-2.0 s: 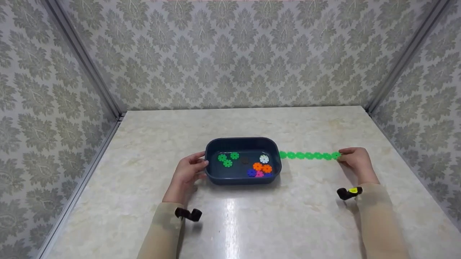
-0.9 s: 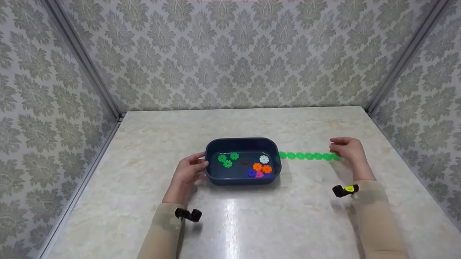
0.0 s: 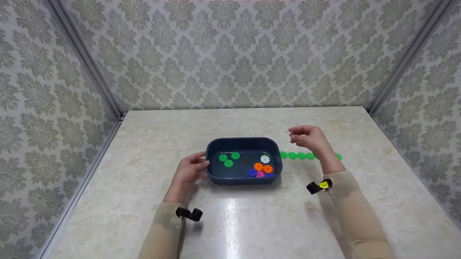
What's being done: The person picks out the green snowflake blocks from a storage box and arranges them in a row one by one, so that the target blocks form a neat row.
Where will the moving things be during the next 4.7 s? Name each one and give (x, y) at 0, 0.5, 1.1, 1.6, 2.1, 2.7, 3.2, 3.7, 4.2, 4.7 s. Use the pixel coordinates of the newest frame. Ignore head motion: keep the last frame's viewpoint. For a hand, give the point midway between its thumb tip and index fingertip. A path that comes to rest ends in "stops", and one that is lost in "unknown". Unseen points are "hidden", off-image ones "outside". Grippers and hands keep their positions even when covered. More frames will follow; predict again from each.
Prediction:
green snowflake block: (236, 155) (236, 155) (236, 155) (235, 156) (235, 158) (236, 162) (239, 161) (240, 164) (244, 159) (257, 154)
right hand: (286, 132) (261, 137) (237, 147) (228, 151) (229, 156) (231, 159) (232, 160) (236, 161) (241, 156) (253, 150)

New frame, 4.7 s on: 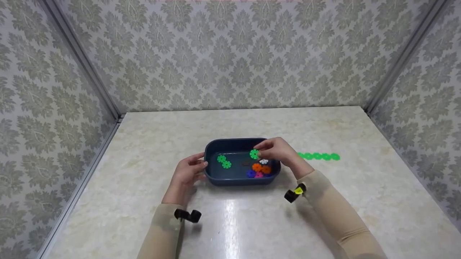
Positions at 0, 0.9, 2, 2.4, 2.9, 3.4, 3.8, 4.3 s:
green snowflake block: (255, 155) (280, 149) (319, 147) (332, 149) (343, 153) stops
right hand: (252, 150) (277, 145) (317, 144) (330, 146) (342, 150) (344, 152) stops

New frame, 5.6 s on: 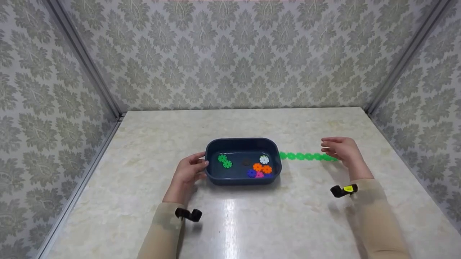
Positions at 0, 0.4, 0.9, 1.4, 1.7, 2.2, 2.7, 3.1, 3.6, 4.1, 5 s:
green snowflake block: (228, 164) (228, 164) (228, 164) (228, 164) (228, 164) (228, 164) (228, 164) (227, 164) (229, 164) (231, 164) (238, 161)
right hand: (318, 139) (302, 138) (283, 138) (260, 142) (250, 145) (233, 152) (224, 159) (222, 160) (223, 162) (226, 162) (236, 158)

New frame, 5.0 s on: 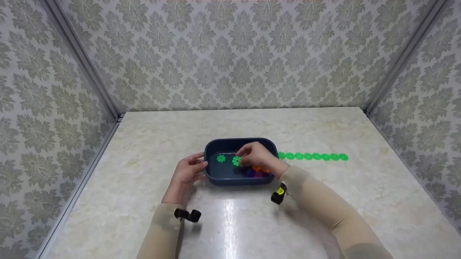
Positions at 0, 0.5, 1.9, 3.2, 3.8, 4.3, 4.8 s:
green snowflake block: (237, 161) (244, 158) (285, 148) (326, 147) (344, 150) (353, 154) (353, 156)
right hand: (235, 159) (241, 156) (282, 144) (324, 144) (339, 147) (351, 152) (352, 153)

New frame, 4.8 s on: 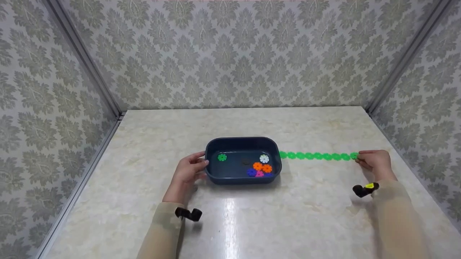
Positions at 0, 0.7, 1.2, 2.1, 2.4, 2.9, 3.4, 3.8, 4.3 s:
right hand: (354, 153) (355, 152) (348, 145) (312, 133) (300, 133) (275, 134) (252, 137) (237, 142) (222, 148)

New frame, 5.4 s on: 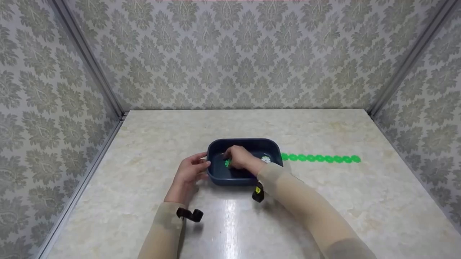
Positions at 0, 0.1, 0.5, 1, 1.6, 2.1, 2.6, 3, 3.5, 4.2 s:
green snowflake block: (228, 163) (229, 163) (230, 164) (235, 163) (242, 158) (254, 154) (269, 150) (284, 148) (304, 147) (334, 149)
right hand: (222, 162) (224, 162) (227, 161) (231, 161) (240, 155) (251, 151) (266, 146) (282, 144) (302, 143) (332, 145)

